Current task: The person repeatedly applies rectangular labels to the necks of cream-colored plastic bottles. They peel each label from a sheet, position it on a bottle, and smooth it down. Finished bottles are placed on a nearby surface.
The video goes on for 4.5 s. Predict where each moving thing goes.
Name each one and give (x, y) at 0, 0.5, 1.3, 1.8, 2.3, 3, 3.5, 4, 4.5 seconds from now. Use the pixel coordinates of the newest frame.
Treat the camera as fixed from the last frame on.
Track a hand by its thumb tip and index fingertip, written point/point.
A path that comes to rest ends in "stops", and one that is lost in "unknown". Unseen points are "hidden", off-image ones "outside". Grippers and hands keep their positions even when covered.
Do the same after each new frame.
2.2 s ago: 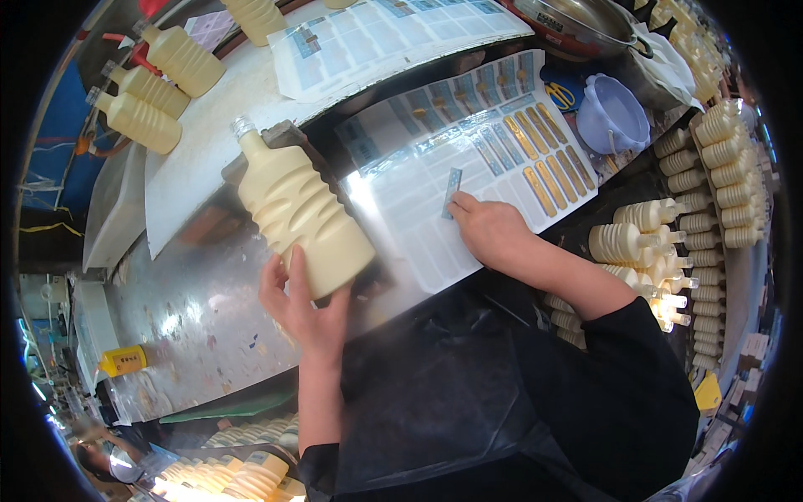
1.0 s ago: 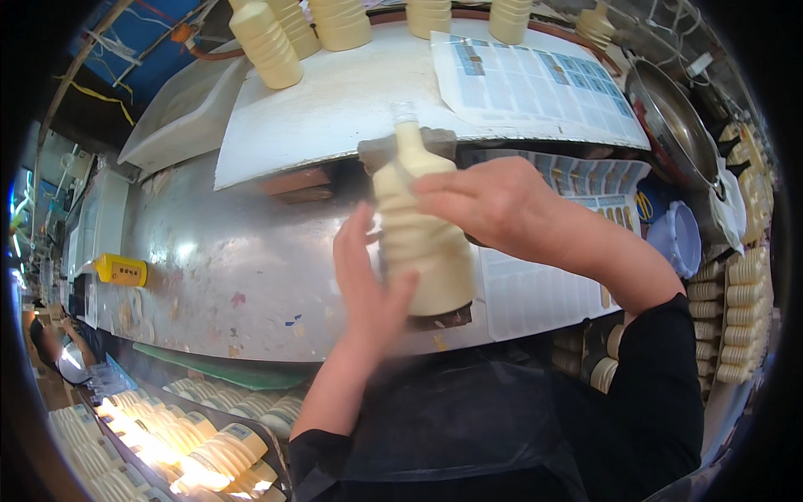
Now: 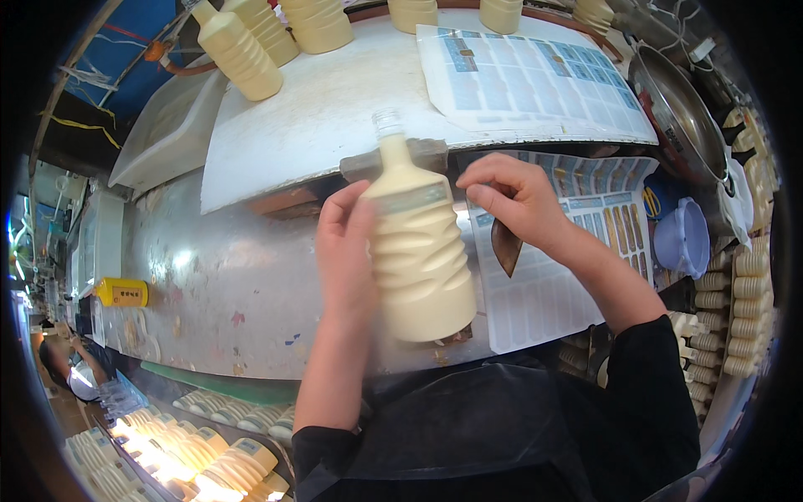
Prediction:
brown flat scraper: (506, 246) (476, 252) (481, 252) (484, 252) (504, 252) (482, 292) (486, 265) (473, 261) (476, 257)
left hand: (371, 201)/(363, 185) (378, 194)/(374, 184) (372, 199)/(372, 185) (364, 200)/(371, 184) (406, 229)/(374, 193) (394, 241)/(383, 192) (375, 229)/(354, 191) (354, 206)/(360, 188) (352, 206)/(359, 188)
right hand: (471, 192)/(457, 186) (425, 181)/(418, 186) (431, 183)/(423, 185) (438, 178)/(426, 185) (467, 185)/(450, 198) (457, 215)/(435, 192) (449, 193)/(439, 176) (429, 189)/(434, 181) (437, 182)/(432, 178)

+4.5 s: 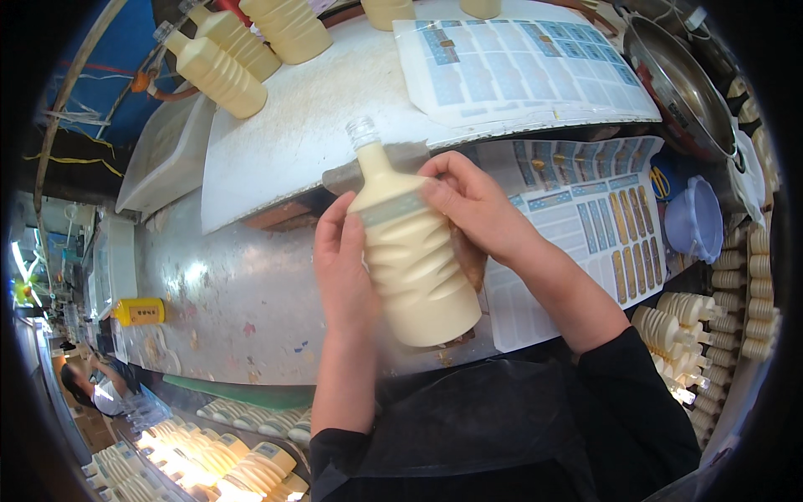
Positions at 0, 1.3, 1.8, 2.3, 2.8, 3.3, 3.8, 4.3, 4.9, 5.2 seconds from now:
brown flat scraper: (470, 259) (477, 257) (473, 258) (463, 184) (407, 155) (380, 151) (329, 173) (435, 148) (389, 155) (365, 160)
left hand: (342, 217)/(349, 197) (358, 211)/(359, 199) (357, 207)/(361, 199) (335, 207)/(363, 197) (361, 213)/(362, 199) (336, 219)/(360, 195) (323, 216)/(363, 195) (356, 211)/(361, 200) (338, 210)/(357, 187) (353, 209)/(364, 198)
right hand: (424, 186)/(420, 180) (424, 189)/(429, 177) (418, 195)/(431, 180) (458, 144)/(438, 147) (414, 147)/(409, 115) (396, 146)/(392, 114) (350, 194)/(335, 152) (445, 147)/(441, 112) (328, 198)/(327, 173) (382, 168)/(377, 133)

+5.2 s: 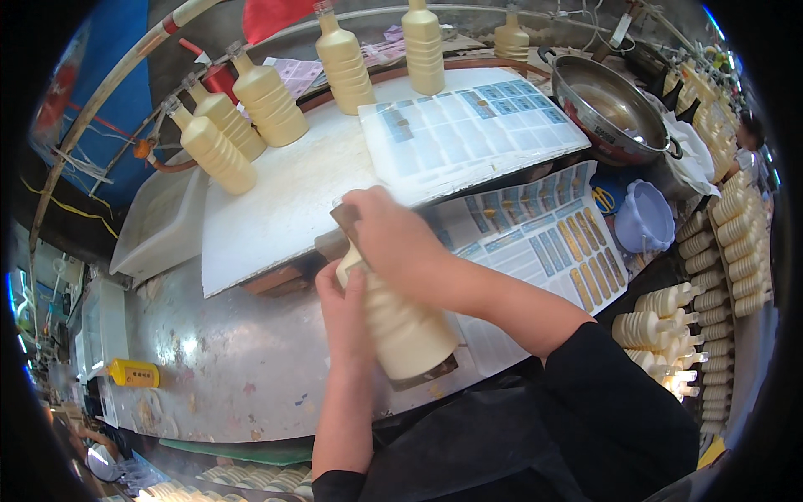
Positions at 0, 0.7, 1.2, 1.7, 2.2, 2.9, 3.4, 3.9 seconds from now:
cream ribbed bottle: (393, 307) (395, 301) (387, 302) (387, 304) (387, 293) stops
brown flat scraper: (348, 226) (397, 208) (429, 197) (560, 167) (573, 205) (529, 292) (478, 367) (471, 370)
short rectangular blue label: hidden hidden hidden (543, 120) (551, 157) (415, 346) stops
left hand: (340, 268)/(347, 260) (326, 275)/(342, 260) (337, 289)/(337, 275) (385, 334)/(339, 307) (389, 344)/(340, 313) (399, 346)/(352, 308) (404, 348)/(356, 313) (406, 350)/(355, 312)
right hand: (362, 231)/(356, 204) (322, 259)/(316, 234) (450, 195)/(438, 171) (555, 138)/(550, 136) (559, 169)/(556, 165) (449, 346)/(427, 346) (437, 334)/(440, 286) (424, 341)/(436, 291)

